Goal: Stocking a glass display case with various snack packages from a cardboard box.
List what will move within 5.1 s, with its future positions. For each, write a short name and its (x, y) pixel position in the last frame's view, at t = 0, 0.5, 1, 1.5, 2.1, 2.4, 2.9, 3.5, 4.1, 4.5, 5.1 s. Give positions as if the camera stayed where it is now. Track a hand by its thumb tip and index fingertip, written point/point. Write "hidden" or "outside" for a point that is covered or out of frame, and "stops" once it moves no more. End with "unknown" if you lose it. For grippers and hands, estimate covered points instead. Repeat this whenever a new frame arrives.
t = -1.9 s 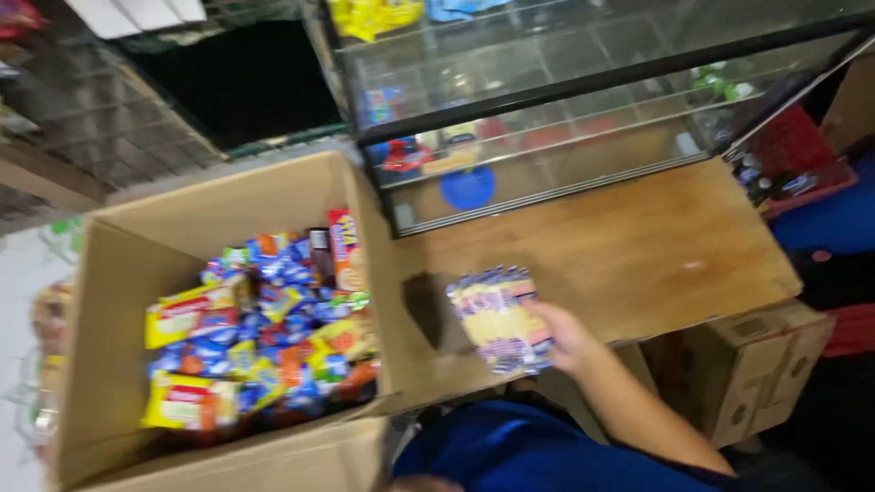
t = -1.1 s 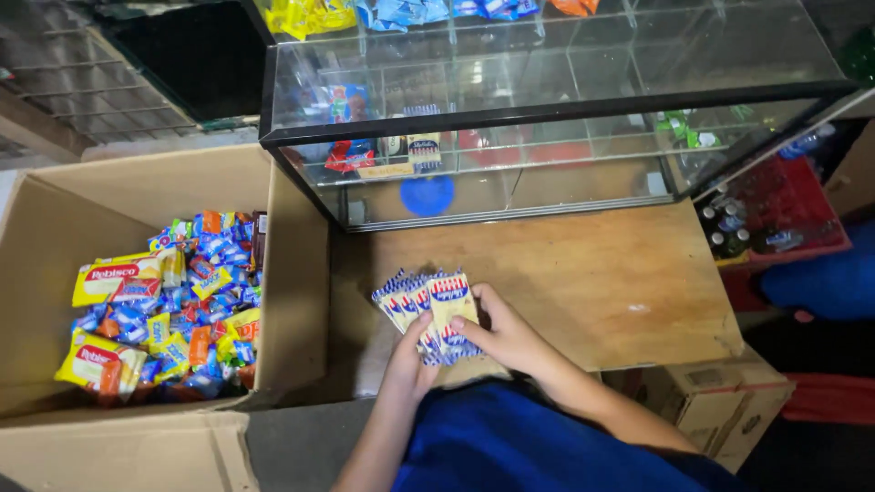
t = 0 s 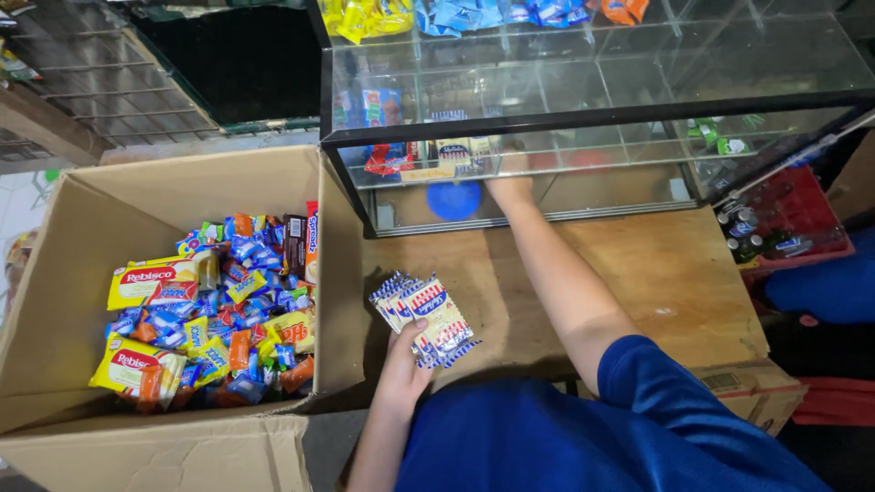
SkyFlakes cracker packet: (472, 154) (459, 152) (457, 144) (451, 139) (453, 139) (461, 137) (455, 137) (451, 136) (451, 136) hidden hidden
SkyFlakes cracker packet: hidden hidden hidden hidden hidden hidden hidden (435, 299) (480, 170) (461, 125) (456, 129)
left hand: (424, 323)/(423, 298) (426, 316)/(429, 294) (424, 315)/(426, 292) (423, 314)/(426, 292) (418, 315)/(423, 296) (420, 314)/(425, 295) (420, 312)/(426, 294) (418, 300)/(421, 283) (418, 306)/(429, 294) (414, 299)/(426, 287) (417, 296)/(428, 285)
right hand: (484, 156)/(489, 157) (480, 159)/(488, 155) (478, 138)/(488, 126) (446, 150)/(462, 128) (436, 164)/(459, 131) (442, 162)/(461, 139) (444, 150)/(465, 131) (452, 255)/(452, 245) (489, 175)/(485, 177) (468, 119)/(480, 100) (454, 137)/(469, 119)

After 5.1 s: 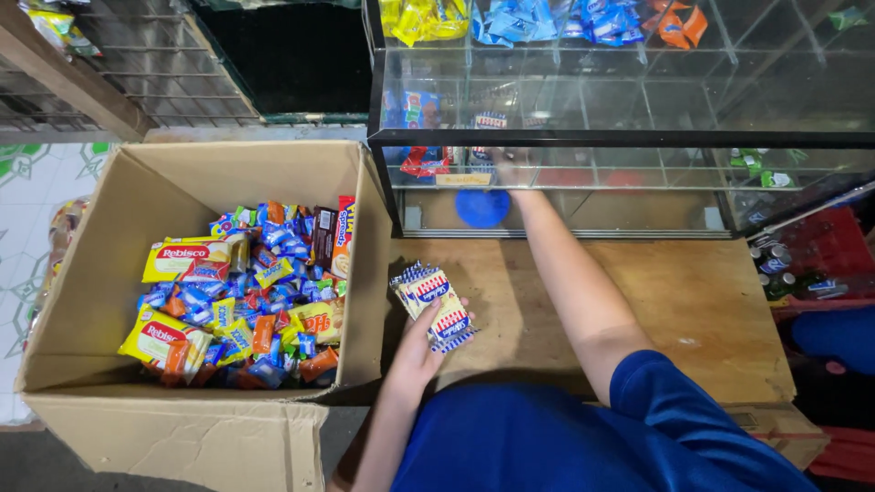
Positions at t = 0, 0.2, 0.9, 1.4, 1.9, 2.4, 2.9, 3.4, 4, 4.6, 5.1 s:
SkyFlakes cracker packet: hidden hidden (467, 291) (488, 148) (483, 136) (482, 140) (481, 142) (482, 142) (481, 144) (481, 144) hidden
SkyFlakes cracker packet: hidden hidden hidden hidden hidden hidden hidden hidden hidden (479, 244) (493, 151)
right hand: (484, 148)/(500, 132) (500, 165)/(510, 154) (477, 294)/(476, 287) (499, 160)/(500, 154) (482, 139)/(495, 125) (456, 153)/(491, 121) (458, 150)/(490, 123) (477, 152)/(493, 138) (511, 172)/(513, 167) (494, 242)/(488, 244) (505, 161)/(504, 153)

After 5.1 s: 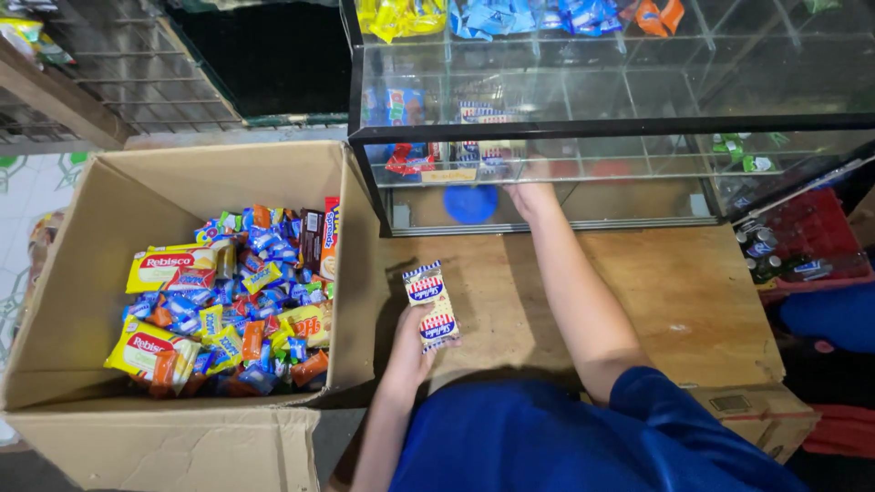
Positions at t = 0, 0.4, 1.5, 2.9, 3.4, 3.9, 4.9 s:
SkyFlakes cracker packet: (492, 144) (478, 127) (480, 131) hidden hidden hidden hidden
SkyFlakes cracker packet: hidden hidden (513, 188) (478, 129) stops
left hand: (427, 304)/(439, 297) (428, 302)/(438, 294) (451, 304)/(465, 293) (443, 306)/(456, 298) (438, 306)/(451, 299) (463, 368)/(473, 356) (55, 252)/(63, 234)
right hand: (504, 153)/(503, 145) (494, 134)/(499, 125) (521, 201)/(517, 204) (494, 129)/(498, 104) (513, 179)/(516, 176) (469, 286)/(464, 269) (212, 235)/(214, 224)

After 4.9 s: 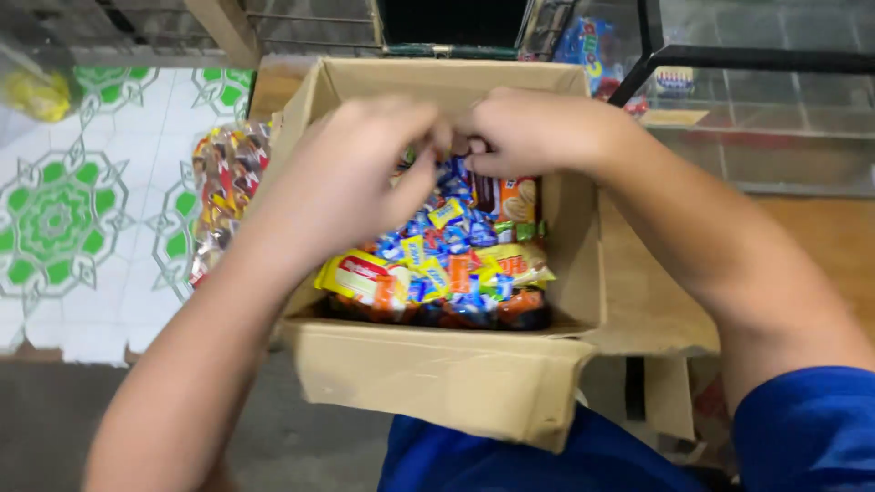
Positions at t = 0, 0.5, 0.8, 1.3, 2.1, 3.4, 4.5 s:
brown Rebisco Choco packet: (481, 189) (475, 176) (470, 168) (415, 91) (427, 155) (450, 182) (434, 198)
bunch of red-orange Fita packets: (517, 195) (517, 195) (517, 195) (517, 195) (513, 182) (556, 159) (705, 268)
left hand: (430, 164)/(435, 144) (430, 153)/(435, 147) (421, 147)/(424, 144) (434, 84)/(411, 63) (426, 146)/(427, 129) (428, 148)/(430, 144) unknown
right hand: (473, 165)/(470, 155) (481, 175)/(468, 171) (476, 179)/(472, 165) (427, 80)/(430, 98) (528, 212)/(501, 194) (548, 157)/(545, 135) (747, 285)/(682, 251)

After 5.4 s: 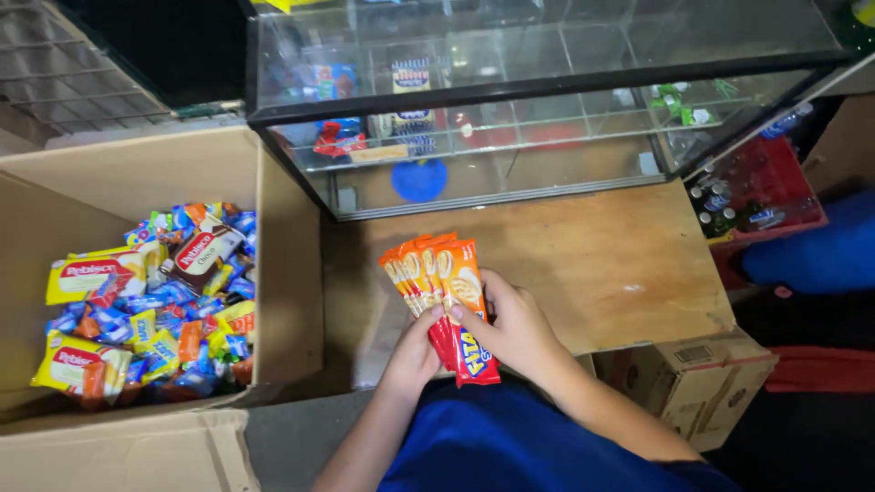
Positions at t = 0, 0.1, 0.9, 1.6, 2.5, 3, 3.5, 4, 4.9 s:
bunch of red-orange Fita packets: (440, 303) (435, 302) (391, 310) (378, 312) (383, 296) (383, 303) (374, 303) (368, 295) (375, 295)
red-orange Fita packet: (468, 312) (466, 310) (467, 220) (443, 138) (432, 147) (432, 147) hidden hidden hidden
red-orange Fita packet: hidden hidden hidden hidden hidden (432, 246) (435, 148) (431, 132) (430, 134)
left hand: (441, 305)/(451, 284) (439, 307)/(448, 284) (390, 317)/(398, 296) (377, 316)/(384, 292) (386, 299)/(389, 278) (389, 302)/(396, 287) (381, 305)/(389, 287) (372, 294)/(380, 277) (382, 294)/(391, 278)
right hand: (453, 310)/(465, 284) (452, 306)/(458, 278) (468, 220)/(466, 195) (443, 144)/(443, 135) (401, 283)/(400, 267) (449, 241)/(440, 240) (449, 152)/(452, 140) (444, 131)/(445, 121) (441, 134)/(444, 126)

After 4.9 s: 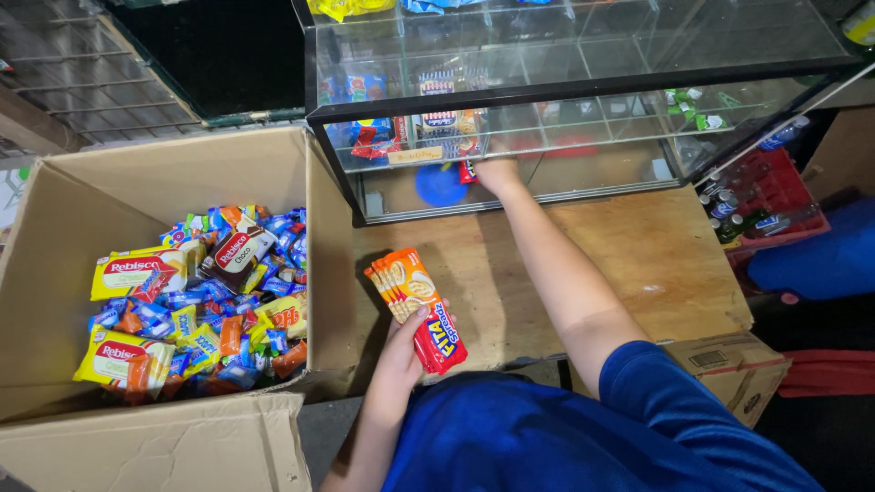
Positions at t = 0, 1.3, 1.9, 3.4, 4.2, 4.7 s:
bunch of red-orange Fita packets: (416, 310) (419, 297) (420, 304) (417, 295) (432, 298) (427, 305)
red-orange Fita packet: hidden (448, 285) (489, 202) (465, 148) (471, 147) (464, 143)
left hand: (424, 309)/(430, 293) (428, 296)/(433, 279) (426, 303)/(431, 282) (419, 294)/(425, 273) (437, 299)/(441, 287) (432, 304)/(435, 292)
right hand: (473, 149)/(475, 142) (444, 291)/(444, 283) (488, 192)/(482, 185) (466, 140)/(463, 133) (469, 250)/(469, 227) (469, 155)/(473, 133)

